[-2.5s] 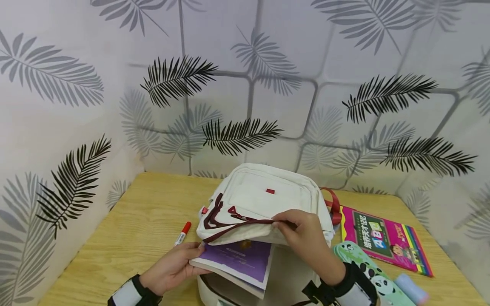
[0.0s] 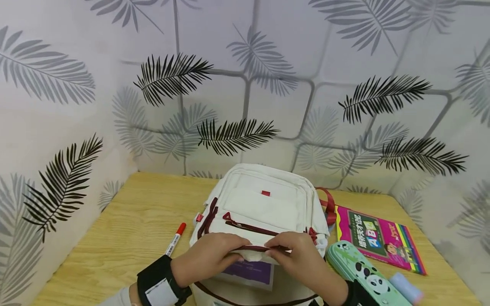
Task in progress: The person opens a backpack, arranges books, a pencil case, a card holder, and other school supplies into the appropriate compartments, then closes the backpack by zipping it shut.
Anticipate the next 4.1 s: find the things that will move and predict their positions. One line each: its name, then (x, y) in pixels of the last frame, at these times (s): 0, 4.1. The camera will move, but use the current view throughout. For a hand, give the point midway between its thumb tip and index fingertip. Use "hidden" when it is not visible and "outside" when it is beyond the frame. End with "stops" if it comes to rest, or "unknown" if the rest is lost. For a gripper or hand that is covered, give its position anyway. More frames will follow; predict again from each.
right hand: (264, 243) (403, 245)

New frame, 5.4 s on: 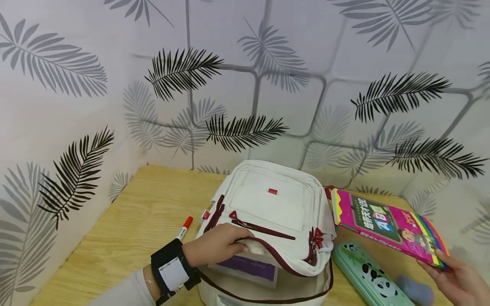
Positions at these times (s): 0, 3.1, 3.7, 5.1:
pink ABC book: (387, 226) (290, 259) (290, 256) (271, 259)
left hand: (253, 238) (259, 208) (259, 211) (259, 225)
right hand: (424, 235) (313, 271) (309, 251) (283, 256)

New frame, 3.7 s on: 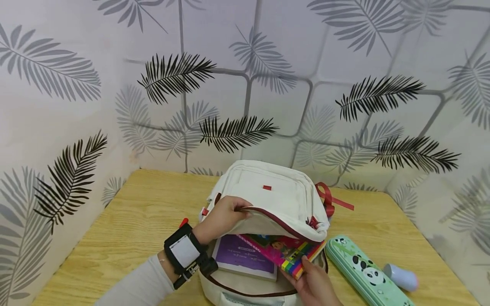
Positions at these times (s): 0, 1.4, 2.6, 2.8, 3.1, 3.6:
pink ABC book: (285, 250) (268, 254) hidden hidden hidden hidden
left hand: (255, 208) (256, 220) (250, 257) (248, 266) (247, 273) (218, 227)
right hand: (303, 244) (279, 250) (326, 242) (315, 243) (289, 254) (249, 276)

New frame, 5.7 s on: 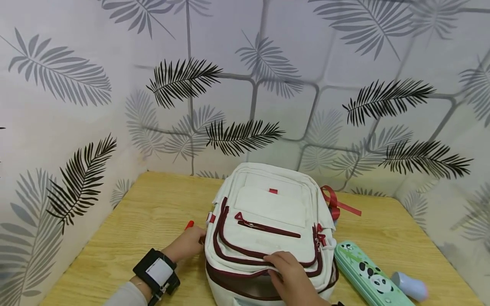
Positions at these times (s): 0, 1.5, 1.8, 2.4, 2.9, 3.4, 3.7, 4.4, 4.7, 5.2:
right hand: (265, 257) (272, 255) (272, 255) (270, 264) (219, 274) (208, 275) (207, 276) (212, 280) (217, 278) (223, 285)

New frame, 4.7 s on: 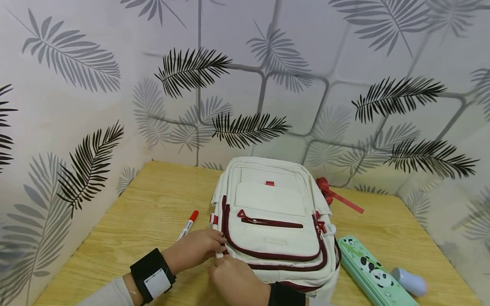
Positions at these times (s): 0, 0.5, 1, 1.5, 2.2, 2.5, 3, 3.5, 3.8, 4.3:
left hand: (225, 244) (225, 244) (225, 244) (228, 246) (223, 242) (223, 242) (220, 240) (220, 237) (215, 234) (215, 235)
right hand: (222, 268) (229, 274) (235, 280) (245, 285) (261, 286) (264, 285) (276, 284) (284, 283) (296, 282) (308, 283)

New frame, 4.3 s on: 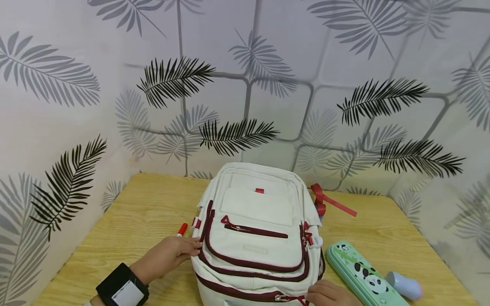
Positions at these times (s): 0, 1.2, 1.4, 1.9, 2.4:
left hand: (203, 247) (206, 246) (233, 264) (249, 276) (225, 267)

